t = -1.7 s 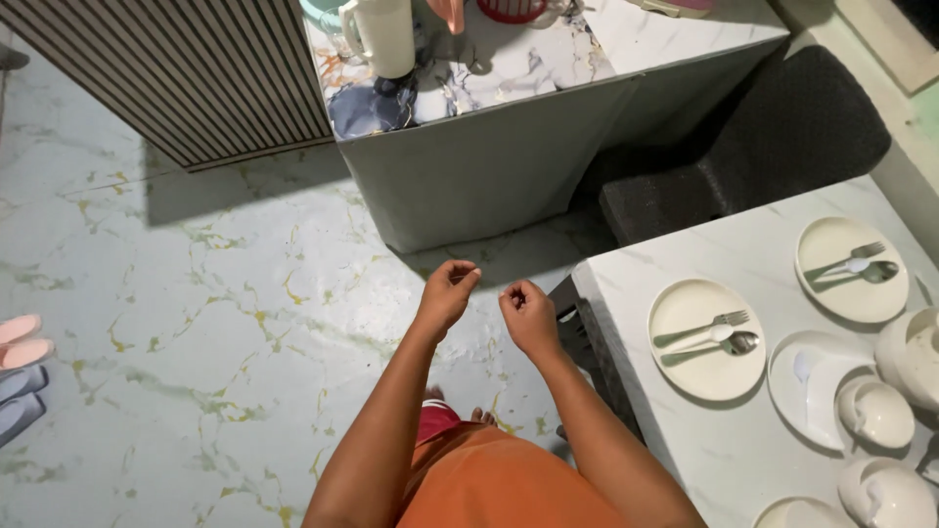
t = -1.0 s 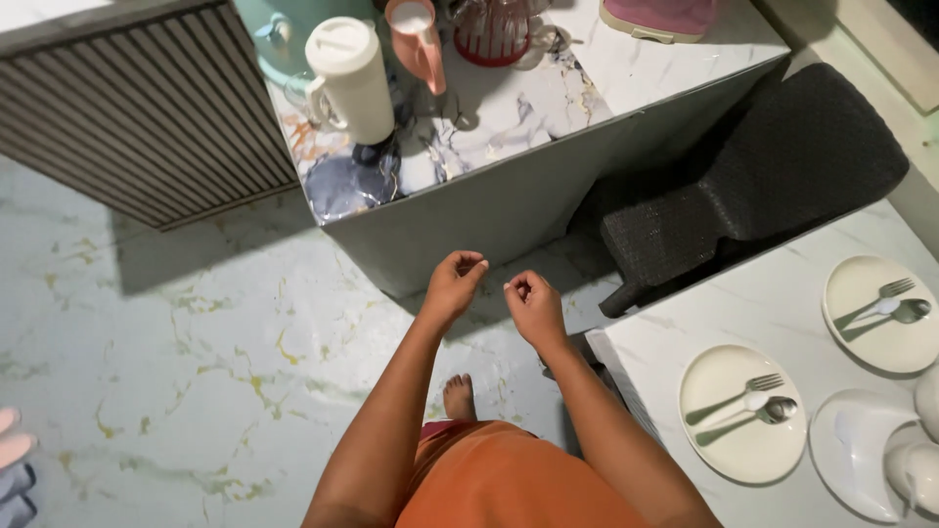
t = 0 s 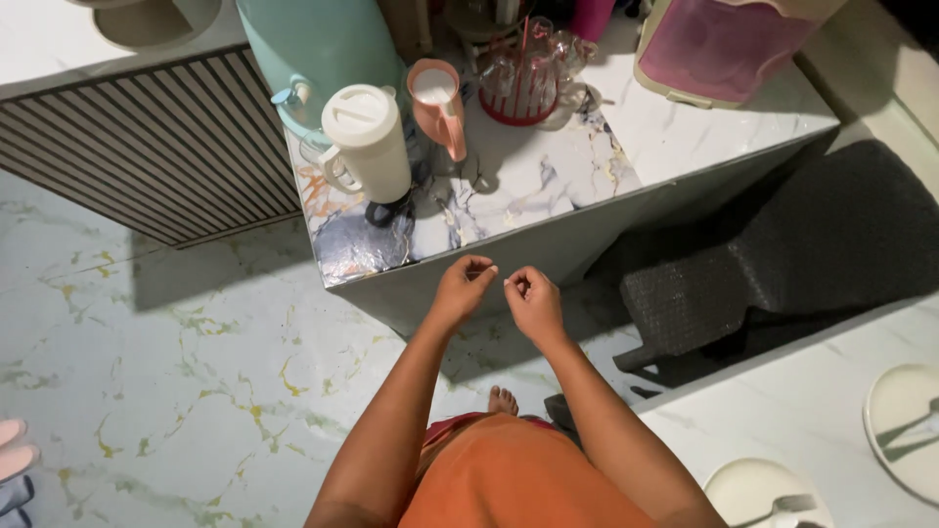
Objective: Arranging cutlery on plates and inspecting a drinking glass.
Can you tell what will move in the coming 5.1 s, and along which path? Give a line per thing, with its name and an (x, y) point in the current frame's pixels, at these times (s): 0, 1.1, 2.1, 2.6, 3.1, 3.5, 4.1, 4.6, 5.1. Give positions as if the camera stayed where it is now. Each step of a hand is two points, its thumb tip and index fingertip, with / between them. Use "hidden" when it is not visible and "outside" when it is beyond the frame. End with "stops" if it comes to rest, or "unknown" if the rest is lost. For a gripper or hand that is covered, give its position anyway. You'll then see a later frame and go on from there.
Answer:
clear ribbed drinking glass: (537, 82) (537, 82) (537, 82) (542, 84) (543, 85) (541, 84) (539, 81) (547, 70) (556, 66)
left hand: (493, 269)/(488, 264) (527, 131)/(521, 133) (529, 55)/(523, 58) (530, 30)/(524, 28) (532, 52)/(528, 40) (537, 48)/(531, 35) (539, 53)/(520, 31) (538, 37)/(523, 5) (544, 19)/outside
right hand: (507, 281)/(514, 284) (534, 152)/(537, 150) (543, 61)/(551, 48) (541, 24)/outside (543, 35)/outside (544, 29)/outside (542, 24)/outside (542, 4)/outside outside

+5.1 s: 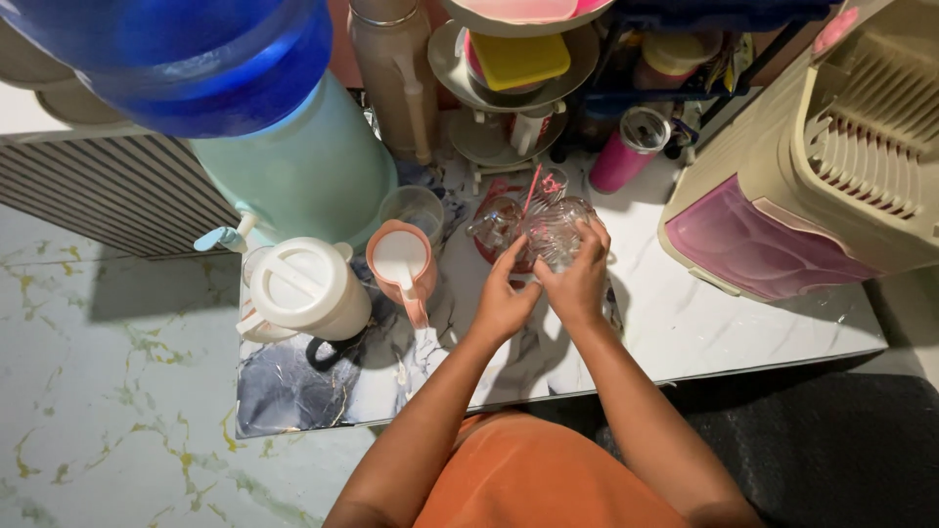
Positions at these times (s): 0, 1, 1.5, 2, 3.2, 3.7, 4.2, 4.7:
clear ribbed drinking glass: (558, 233) (548, 249) (531, 277) (537, 323) (507, 465) (471, 527) outside outside
left hand: (538, 285)/(524, 235) (554, 303)/(528, 240) (550, 329)/(532, 272) (562, 365)/(562, 350) outside outside outside outside
right hand: (542, 258)/(581, 223) (572, 264)/(576, 259) (580, 306)/(539, 287) (584, 372)/(561, 357) outside outside outside outside

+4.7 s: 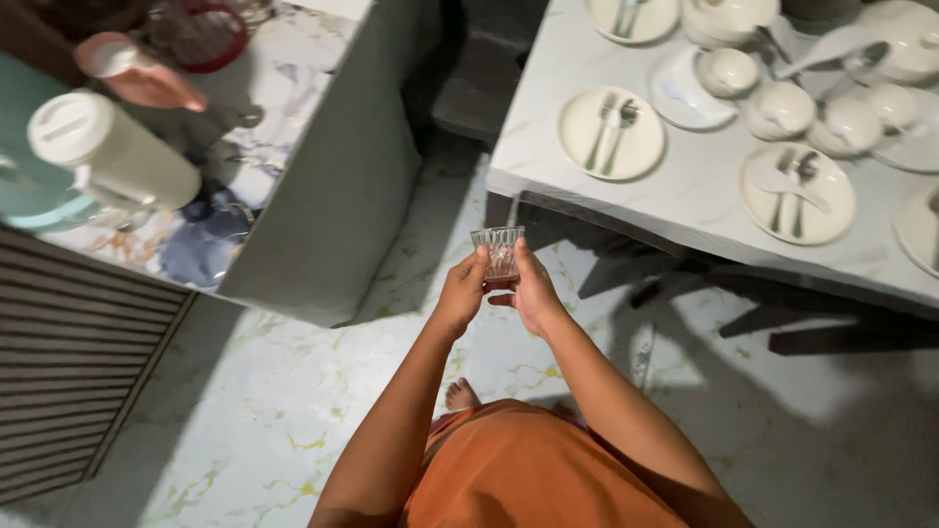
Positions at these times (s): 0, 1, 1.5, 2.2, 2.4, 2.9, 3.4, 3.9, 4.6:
clear ribbed drinking glass: (499, 254) (716, 304) (743, 281) (770, 226) (780, 206) (784, 161) (734, 160) (722, 152) (719, 154)
left hand: (482, 248)/(502, 256) (729, 311)/(726, 305) (767, 299)/(752, 282) (784, 252)/(754, 208) (796, 235)/(765, 191) (812, 185)/(771, 149) (764, 172)/(733, 150) (723, 172)/(713, 139) (719, 175)/(713, 142)
right hand: (523, 241)/(493, 256) (763, 302)/(704, 302) (783, 287)/(735, 282) (809, 236)/(780, 224) (819, 213)/(793, 203) (817, 175)/(805, 161) (753, 174)/(746, 164) (742, 165)/(737, 152) (737, 165)/(731, 159)

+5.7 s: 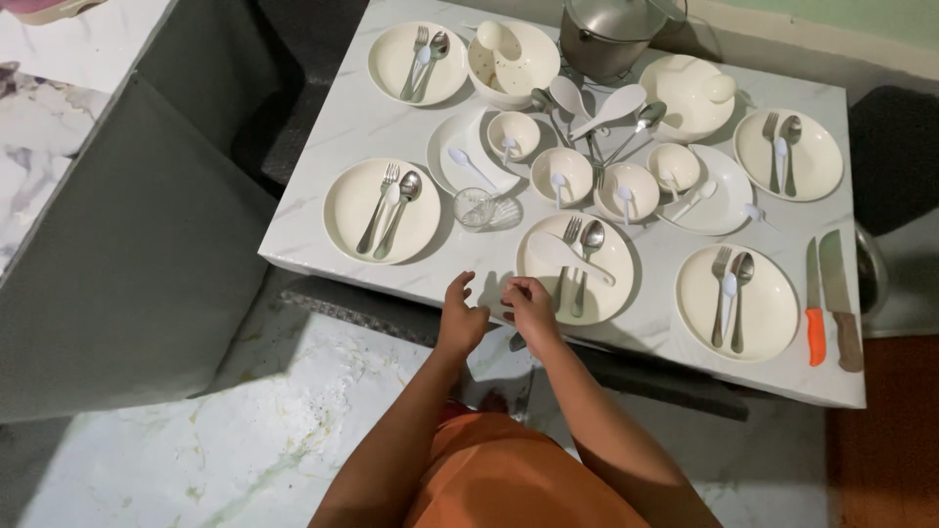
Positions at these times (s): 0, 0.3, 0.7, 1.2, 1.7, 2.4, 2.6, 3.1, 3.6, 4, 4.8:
left hand: (481, 311)/(467, 274) (485, 330)/(471, 296) (455, 358)/(442, 327) (364, 398)/(343, 370) (246, 442)/(223, 422) (149, 447)/(134, 427) (133, 415)/(117, 396) (107, 359)/(94, 345) (57, 327)/(49, 315) (6, 308)/(2, 296) outside
right hand: (510, 287)/(509, 282) (512, 310)/(508, 303) (483, 330)/(479, 326) (393, 368)/(391, 363) (292, 404)/(292, 400) (202, 375)/(202, 372) (184, 348)/(185, 345) (145, 308)/(147, 309) (98, 285)/(101, 286) (36, 267)/(41, 269) outside

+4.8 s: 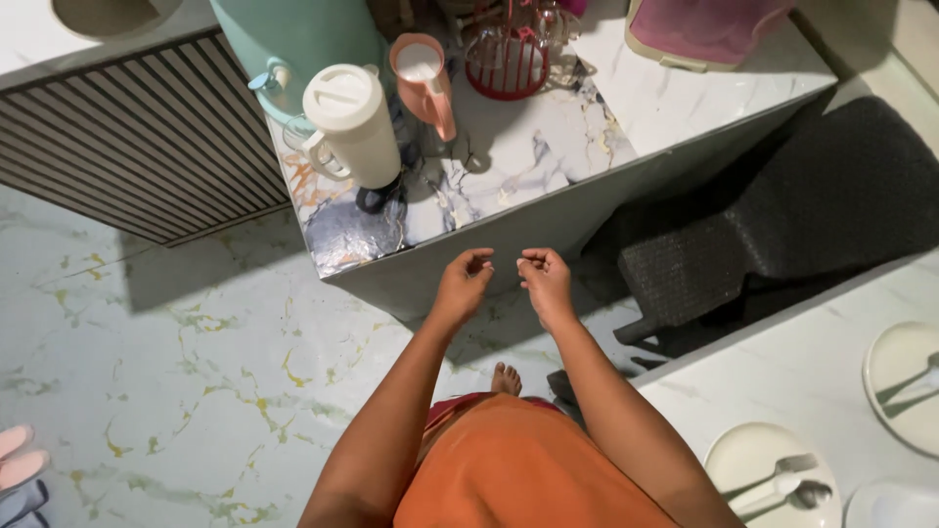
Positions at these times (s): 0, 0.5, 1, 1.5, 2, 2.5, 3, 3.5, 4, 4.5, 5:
left hand: (490, 269)/(490, 253) (514, 212)/(514, 197) (515, 124)/(518, 118) (505, 64)/(508, 54) (495, 1)/outside outside outside outside outside outside outside
right hand: (520, 260)/(524, 255) (531, 210)/(535, 204) (541, 139)/(545, 134) (531, 79)/(535, 75) (531, 16)/(535, 10) outside outside outside outside outside outside

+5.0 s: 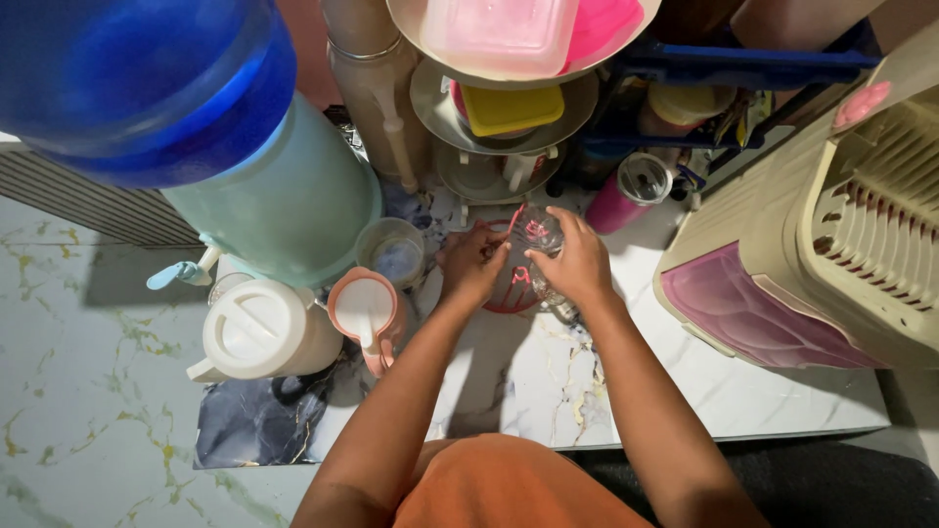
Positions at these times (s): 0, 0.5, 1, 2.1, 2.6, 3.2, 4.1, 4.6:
clear ribbed drinking glass: (540, 233) (560, 222) (604, 226) (527, 349) (505, 421) (490, 512) outside outside
left hand: (508, 249)/(504, 236) (512, 250)/(509, 238) (513, 255)/(509, 243) (526, 409)/(513, 368) (496, 516)/(498, 481) outside outside outside
right hand: (530, 253)/(552, 207) (544, 241)/(583, 205) (592, 236)/(630, 223) (559, 379)/(520, 359) (537, 472)/(484, 442) outside outside outside

